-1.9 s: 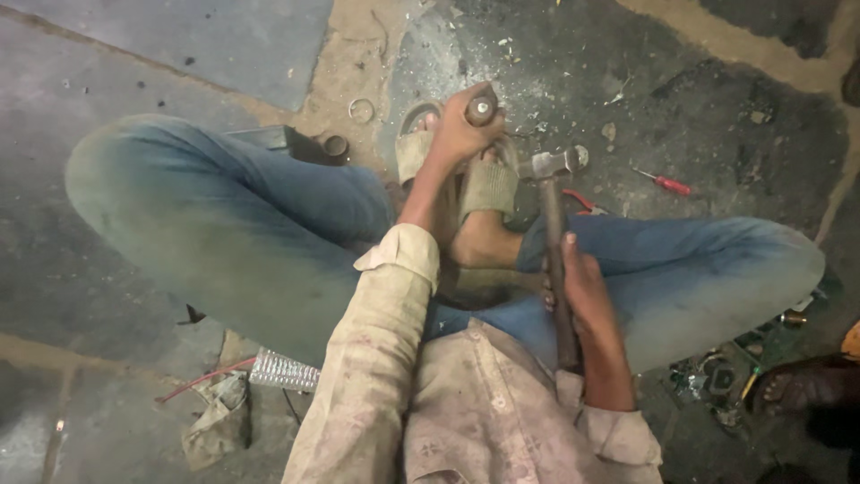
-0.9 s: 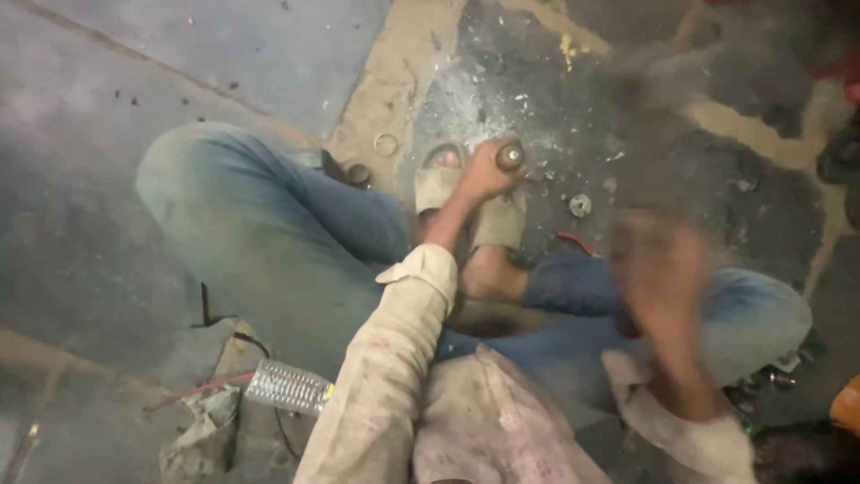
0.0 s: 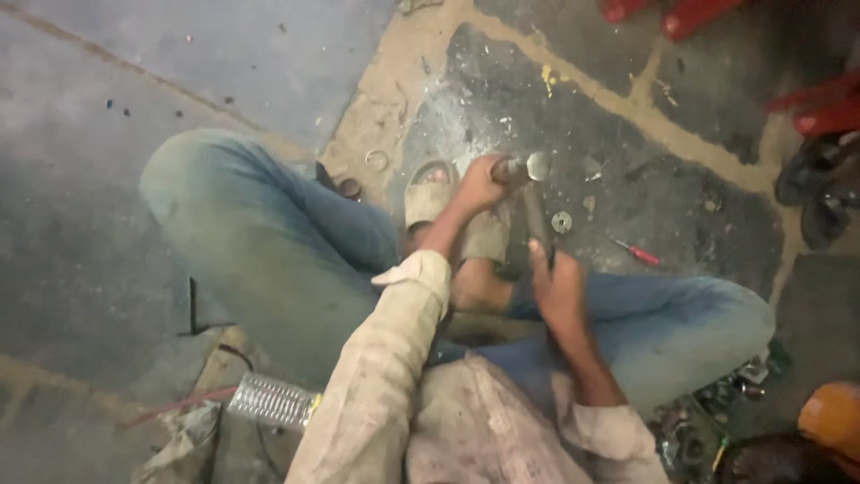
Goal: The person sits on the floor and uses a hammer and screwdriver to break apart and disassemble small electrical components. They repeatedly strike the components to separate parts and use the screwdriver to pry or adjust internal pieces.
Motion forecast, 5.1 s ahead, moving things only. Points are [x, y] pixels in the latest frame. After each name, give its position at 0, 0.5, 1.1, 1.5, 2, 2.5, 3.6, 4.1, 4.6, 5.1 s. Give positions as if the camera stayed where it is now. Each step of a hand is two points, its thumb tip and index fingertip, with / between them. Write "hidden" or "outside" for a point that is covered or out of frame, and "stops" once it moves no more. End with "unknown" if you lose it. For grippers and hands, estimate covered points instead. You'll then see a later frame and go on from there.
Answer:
hammer: [537, 222] [541, 277] [533, 281] [527, 279] [735, 259] [634, 205] [546, 278] [542, 284] stops
large orange-handled screwdriver: [500, 172] [441, 105] [468, 137] [464, 136] [494, 163] [510, 168] [469, 137] [475, 144] [477, 146] [483, 158]
left hand: [520, 178]/[515, 159] [464, 100]/[457, 111] [488, 134]/[479, 144] [487, 134]/[476, 145] [513, 164]/[503, 153] [521, 177]/[518, 153] [497, 136]/[484, 147] [501, 143]/[486, 150] [499, 144]/[488, 156] [503, 161]/[493, 169]
right hand: [539, 246]/[542, 268] [551, 282]/[536, 309] [542, 285]/[529, 315] [538, 284]/[523, 307] [717, 261]/[704, 280] [638, 237]/[616, 262] [565, 281]/[536, 310] [565, 279]/[534, 306] [563, 281]/[534, 310] [558, 286]/[533, 313]

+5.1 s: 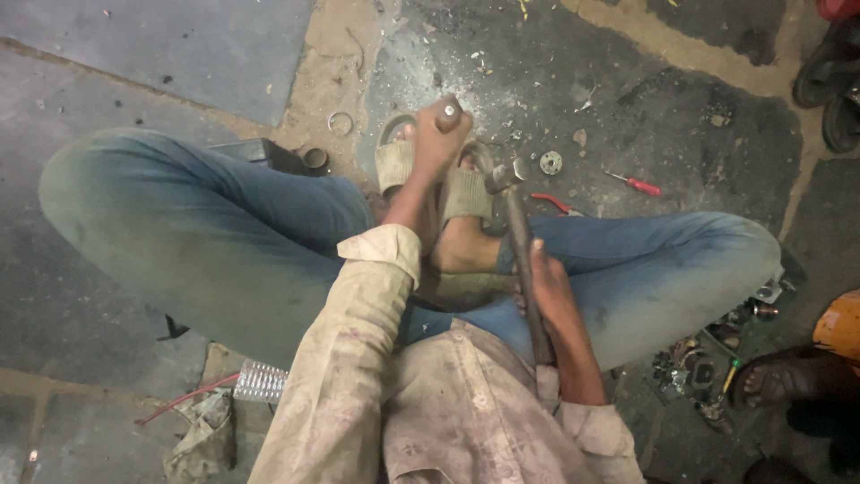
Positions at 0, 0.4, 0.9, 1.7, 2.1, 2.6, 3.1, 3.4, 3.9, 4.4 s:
hammer: [520, 242] [533, 190] [657, 142] [486, 184] [510, 215] [494, 240] stops
large orange-handled screwdriver: [447, 114] [462, 130] [479, 129] [472, 127] [443, 93] [371, 70] [359, 129] [351, 97] [423, 101] [371, 158]
left hand: [469, 114]/[459, 125] [481, 130]/[472, 121] [493, 133]/[483, 105] [490, 125]/[482, 101] [462, 85]/[454, 85] [388, 51]/[387, 63] [335, 85]/[355, 100] [339, 51]/[353, 68] [449, 88]/[437, 81] [308, 138]/[327, 138]
right hand: [541, 244]/[519, 274] [537, 216]/[541, 235] [663, 206]/[664, 205] [523, 195]/[540, 214] [554, 209]/[537, 240] [521, 237]/[510, 266] [517, 241]/[505, 269] [516, 241]/[503, 269] [507, 240]/[499, 273] [503, 241]/[494, 274]

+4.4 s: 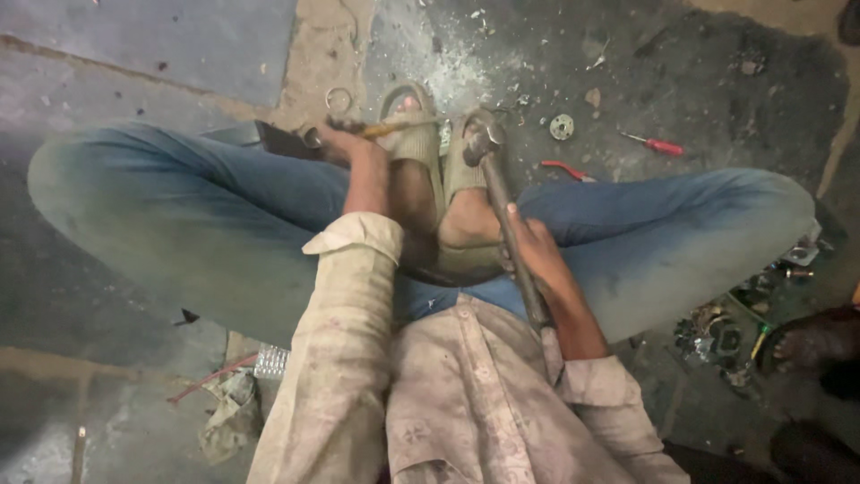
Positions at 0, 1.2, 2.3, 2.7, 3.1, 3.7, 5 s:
hammer: [503, 208] [500, 206] [497, 208] [496, 210] [513, 181] [514, 102] [514, 102]
large orange-handled screwdriver: [376, 130] [414, 80] [413, 94] [419, 128] [401, 103] [338, 117] [360, 111]
silver metal motor component: [445, 137] [445, 137] [445, 137] [445, 137] [445, 137] [445, 137] [448, 97]
left hand: [311, 113]/[329, 112] [442, 64]/[416, 50] [446, 85]/[432, 97] [449, 113]/[437, 107] [436, 77]/[422, 78] [373, 77]/[360, 90] [393, 78]/[379, 91]
right hand: [514, 208]/[507, 242] [512, 208]/[502, 238] [506, 204]/[497, 237] [507, 199]/[498, 232] [506, 181]/[509, 199] [434, 127]/[435, 97] [447, 87]/[460, 52]

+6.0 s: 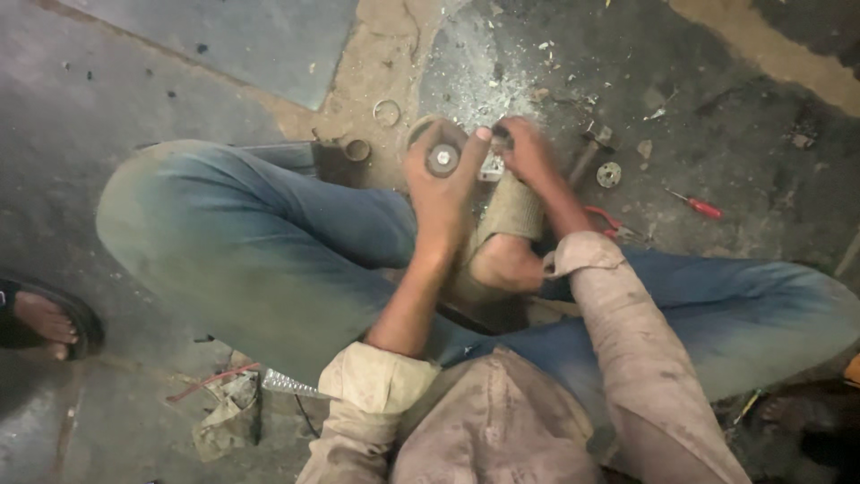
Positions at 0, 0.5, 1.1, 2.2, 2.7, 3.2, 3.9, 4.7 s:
hammer: [585, 159] [585, 159] [585, 159] [585, 159] [585, 159] [583, 174] [604, 178] [580, 166]
large orange-handled screwdriver: [442, 159] [452, 145] [467, 142] [428, 72] [468, 57] stops
small red screwdriver: [697, 204] [697, 204] [697, 204] [648, 131] [513, 118] [485, 133] [473, 149] [483, 160]
small dark round motor part: [503, 136] [529, 128] [602, 162] hidden hidden hidden hidden hidden
left hand: [484, 131]/[469, 159] [490, 122]/[474, 145] [509, 132]/[491, 135] [429, 40]/[385, 18] [520, 114]/[509, 100] [500, 136]/[490, 111] [478, 150]/[476, 132] [475, 157]/[487, 152]
right hand: [486, 136]/[488, 109] [502, 107]/[513, 94] [599, 144]/[612, 144] [660, 79]/[677, 78] [562, 101]/[556, 102] [552, 155]/[594, 153] [576, 152]/[604, 142] [548, 169]/[568, 139]

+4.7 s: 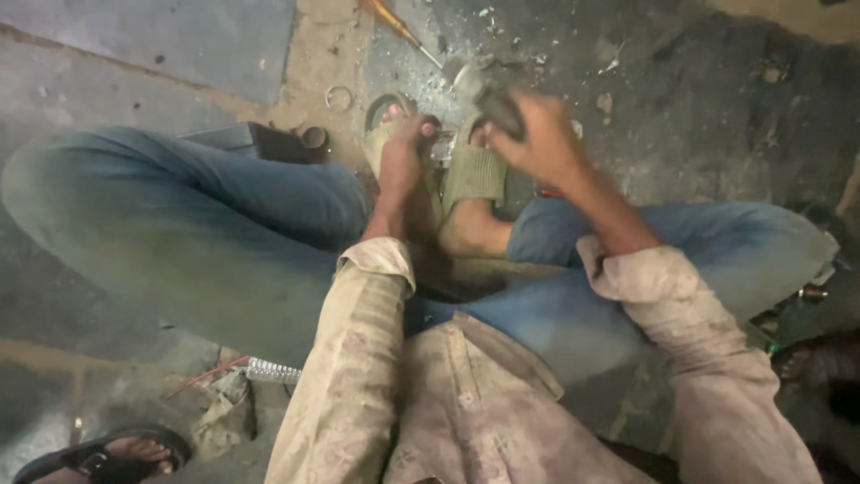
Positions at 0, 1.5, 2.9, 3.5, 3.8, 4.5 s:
hammer: [500, 110] [497, 116] [493, 164] [465, 151] [499, 123] [497, 131]
small red screwdriver: [429, 130] [411, 116] [436, 128] [428, 128] [420, 111] [414, 122]
left hand: [424, 131]/[437, 125] [430, 114]/[410, 91] [440, 139]/[450, 121] [439, 132]/[447, 114] [435, 115]/[432, 92] [426, 123]/[423, 109]
right hand: [486, 126]/[502, 95] [490, 123]/[512, 119] [487, 169]/[492, 138] [477, 161]/[490, 135] [491, 131]/[509, 119] [485, 134]/[506, 132]

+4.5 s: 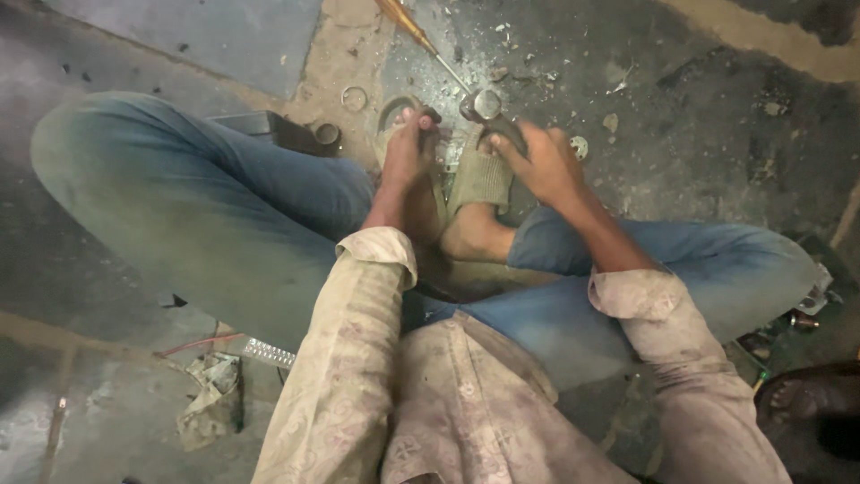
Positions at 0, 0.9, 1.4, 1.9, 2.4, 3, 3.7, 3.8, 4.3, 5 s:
hammer: [508, 134] [495, 145] [496, 148] [492, 168] [500, 160] [505, 142] [490, 138] stops
small red screwdriver: [426, 124] [443, 140] [431, 130] [436, 146] [451, 142] [447, 134] [428, 120] [425, 121] [428, 108] [432, 118]
left hand: [437, 128]/[435, 114] [437, 129]/[447, 133] [436, 129]/[440, 123] [441, 155]/[436, 151] [447, 141]/[458, 134] [444, 135]/[453, 127] [415, 111]/[429, 115] [415, 109]/[432, 123] [425, 102]/[427, 109] [437, 130]/[436, 112]
right hand: [494, 141]/[515, 141] [481, 158]/[495, 134] [480, 161]/[496, 141] [479, 180]/[489, 148] [489, 174]/[509, 151] [488, 153]/[515, 144] [476, 147]/[502, 133] [480, 144]/[498, 127] [479, 149]/[501, 141] [482, 143]/[502, 132]

